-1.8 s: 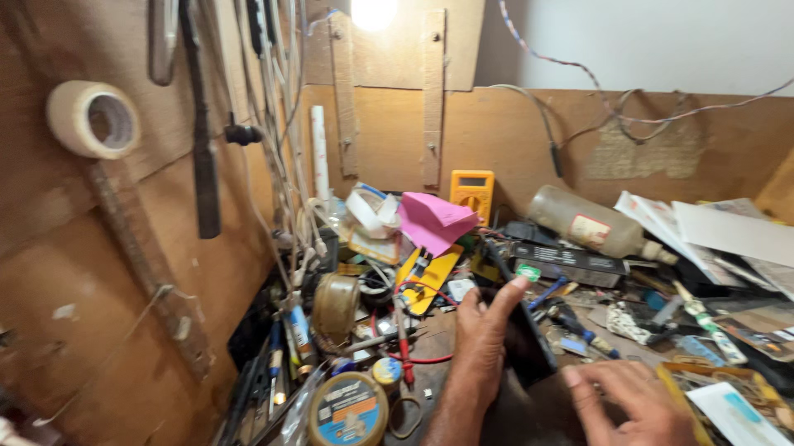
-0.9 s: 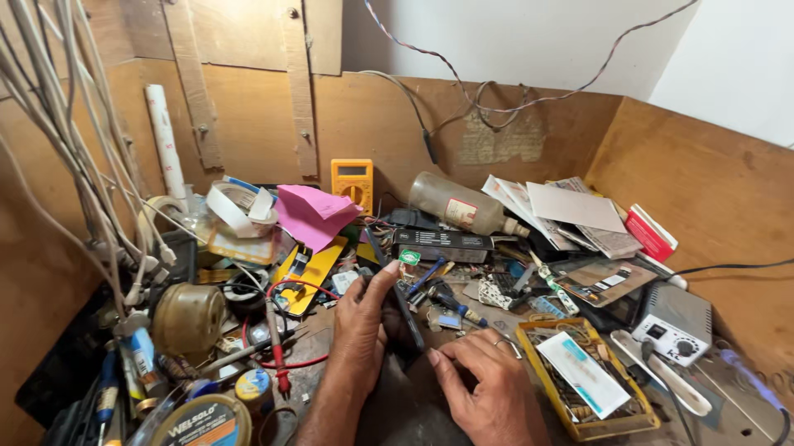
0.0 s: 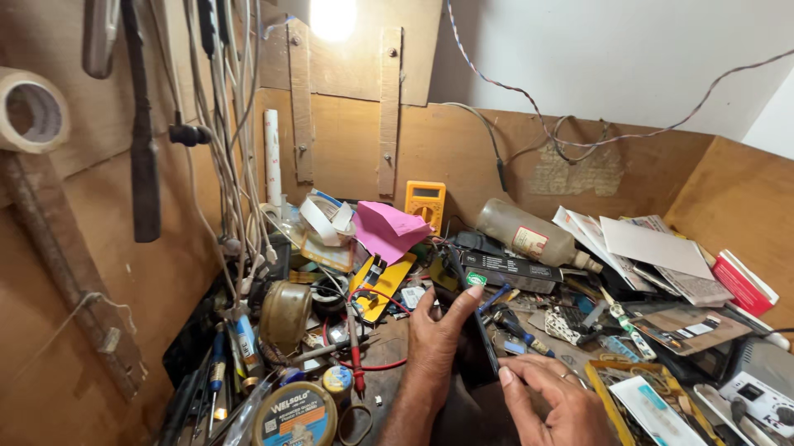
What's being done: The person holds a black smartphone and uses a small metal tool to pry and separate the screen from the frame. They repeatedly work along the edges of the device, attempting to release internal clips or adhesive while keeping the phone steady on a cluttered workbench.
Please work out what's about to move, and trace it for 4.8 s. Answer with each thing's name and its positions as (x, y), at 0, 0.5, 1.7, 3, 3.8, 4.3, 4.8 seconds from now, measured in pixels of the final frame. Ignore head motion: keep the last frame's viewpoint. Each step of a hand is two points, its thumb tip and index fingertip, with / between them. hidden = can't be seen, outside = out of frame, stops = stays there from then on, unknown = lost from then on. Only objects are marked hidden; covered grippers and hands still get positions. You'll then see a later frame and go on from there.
right hand: (507, 375)/(506, 364) (505, 375)/(507, 367) (501, 354)/(510, 349) (502, 349)/(511, 346) (500, 334)/(508, 320) (297, 362)/(313, 348) (256, 377)/(267, 370)

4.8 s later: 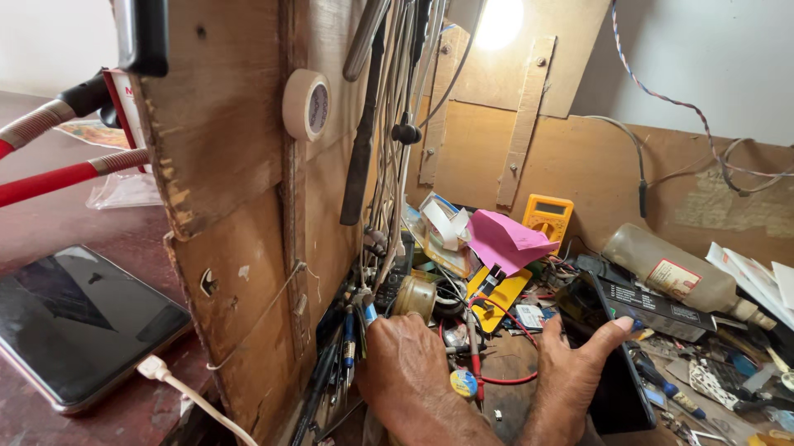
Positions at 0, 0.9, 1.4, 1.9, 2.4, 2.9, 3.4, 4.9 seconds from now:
black smartphone: (610, 362) (599, 357) (587, 351) (588, 345) (585, 345) (585, 344) (582, 343) (572, 338)
small flat pry tool in white, blue and yellow sleeve: hidden (676, 444) outside outside (659, 402) (655, 385) (666, 389) (695, 416)
left hand: (594, 319)/(573, 317) (608, 323)/(582, 316) (600, 315)/(584, 316) (603, 315)/(577, 304) (607, 317)/(543, 303) (609, 316)/(532, 305) (615, 319)/(541, 303) (590, 309)/(554, 300)
right hand: (375, 363)/(385, 358) outside outside (645, 443)/(659, 438) (654, 392)/(657, 381) (645, 381)/(651, 364) (649, 381)/(654, 363) (681, 379)/(677, 374)

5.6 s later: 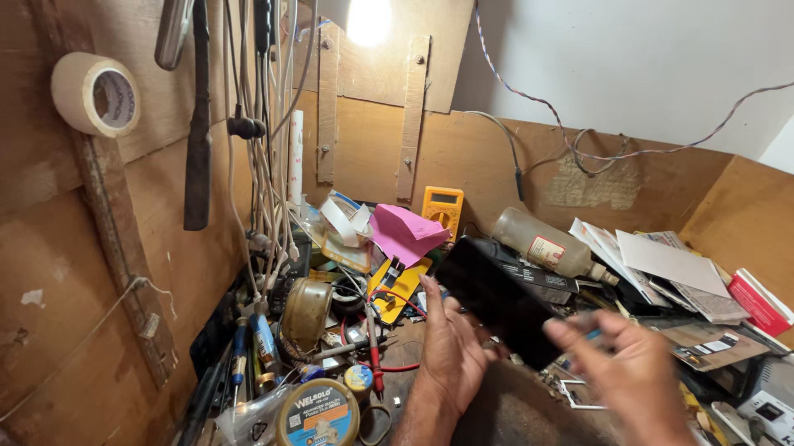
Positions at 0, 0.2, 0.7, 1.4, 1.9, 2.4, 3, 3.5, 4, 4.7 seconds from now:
black smartphone: (500, 304) (542, 312) (488, 360) (472, 350) (472, 349) (474, 348) (472, 351) (471, 353) stops
small flat pry tool in white, blue and yellow sleeve: (586, 337) (646, 294) (506, 284) (480, 320) (455, 303) (449, 302) (450, 301) (449, 303) (448, 304) (449, 313)
left hand: (424, 282)/(486, 281) (464, 275)/(533, 298) (476, 280)/(535, 328) (413, 279)/(443, 288) (410, 277)/(447, 294) (410, 279)/(448, 294) (412, 280)/(448, 296) stops
right hand: (557, 329)/(562, 329) (615, 303)/(618, 302) (506, 293)/(504, 285) (476, 313)/(474, 316) (455, 301)/(449, 300) (451, 304)/(453, 298) (452, 307)/(450, 304) (448, 304)/(452, 303) (448, 308)/(451, 305) (448, 317)/(452, 320)

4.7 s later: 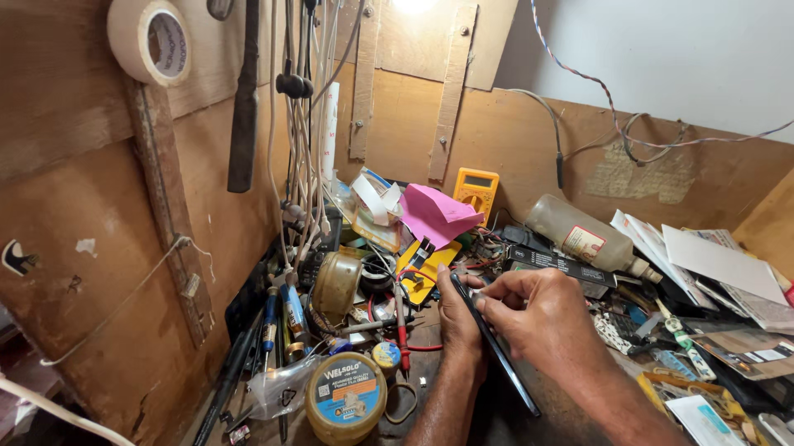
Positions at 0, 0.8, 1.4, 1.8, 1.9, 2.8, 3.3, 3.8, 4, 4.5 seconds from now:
small flat pry tool in white, blue and yellow sleeve: (480, 297) (484, 295) (473, 280) (472, 282) (472, 282) (478, 289) (481, 293) (483, 299) (505, 325) (488, 300)
right hand: (479, 302)/(483, 305) (480, 296)/(479, 300) (471, 280)/(473, 286) (471, 283)/(473, 287) (472, 283)/(474, 288) (478, 292)/(477, 297) (480, 293)/(482, 301) (483, 299)/(485, 307) (483, 304)/(486, 314) (489, 305)/(491, 302)

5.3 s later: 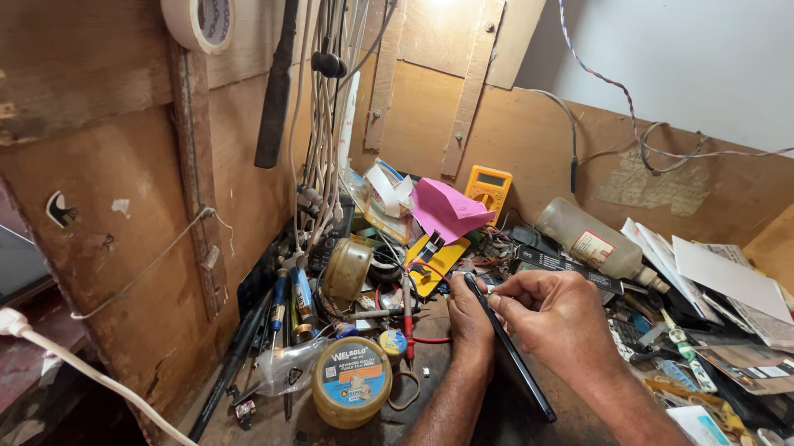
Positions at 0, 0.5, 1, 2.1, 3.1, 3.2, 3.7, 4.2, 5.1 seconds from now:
small flat pry tool in white, blue and yellow sleeve: (494, 295) (493, 295) (523, 330) (500, 309) (535, 372) (537, 374) (519, 344) (492, 292) (507, 310)
left hand: (454, 276)/(481, 290) (452, 273)/(480, 287) (455, 275)/(481, 288) (457, 278)/(483, 290) (458, 275)/(481, 287) (456, 275)/(481, 287) (458, 278)/(482, 290) (459, 281)/(484, 290) (466, 279)/(496, 293)
right hand: (494, 300)/(492, 300) (492, 300)/(487, 298) (494, 301)/(492, 307) (497, 308)/(498, 319) (535, 378)/(537, 371) (537, 381)/(540, 373) (516, 344)/(522, 343) (489, 296)/(492, 297) (491, 287)/(491, 299)

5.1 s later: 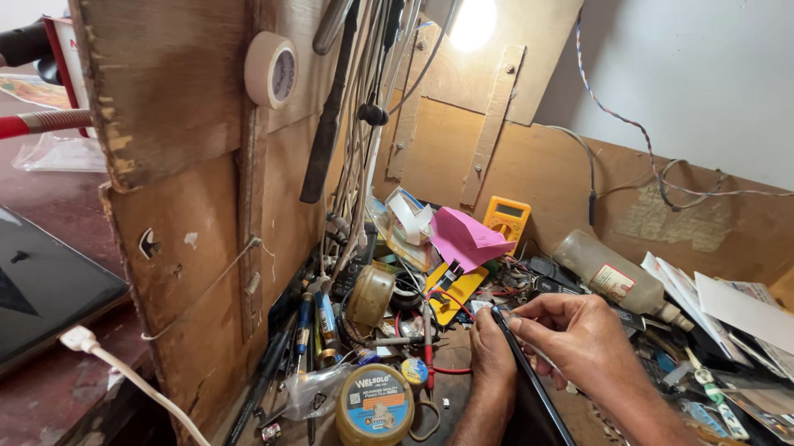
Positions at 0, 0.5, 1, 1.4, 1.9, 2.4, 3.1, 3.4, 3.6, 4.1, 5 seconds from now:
black smartphone: (530, 378) (525, 380) (528, 380) (535, 380) (551, 372) (539, 364) (559, 373) (555, 375) stops
small flat pry tool in white, blue and yellow sleeve: (527, 342) (524, 339) (514, 328) (579, 359) (580, 410) (567, 398) (585, 364) (561, 336) (555, 330) (543, 316) (563, 329)
left hand: (484, 309)/(514, 323) (483, 310)/(507, 319) (479, 310)/(506, 320) (480, 298)/(502, 299) (521, 297)/(534, 317) (521, 297)/(527, 310) (528, 291)/(528, 294) (516, 286)/(530, 286) (515, 284)/(531, 294) (509, 286)/(526, 303) (508, 284)/(526, 304)
right hand: (511, 319)/(511, 330) (512, 324)/(512, 334) (511, 321)/(512, 334) (553, 366)/(563, 353) (548, 393)/(573, 396) (584, 404)/(562, 403) (588, 366)/(580, 367) (563, 332)/(560, 338) (548, 329)/(551, 330) (544, 315)/(547, 316) (544, 326)/(546, 308)

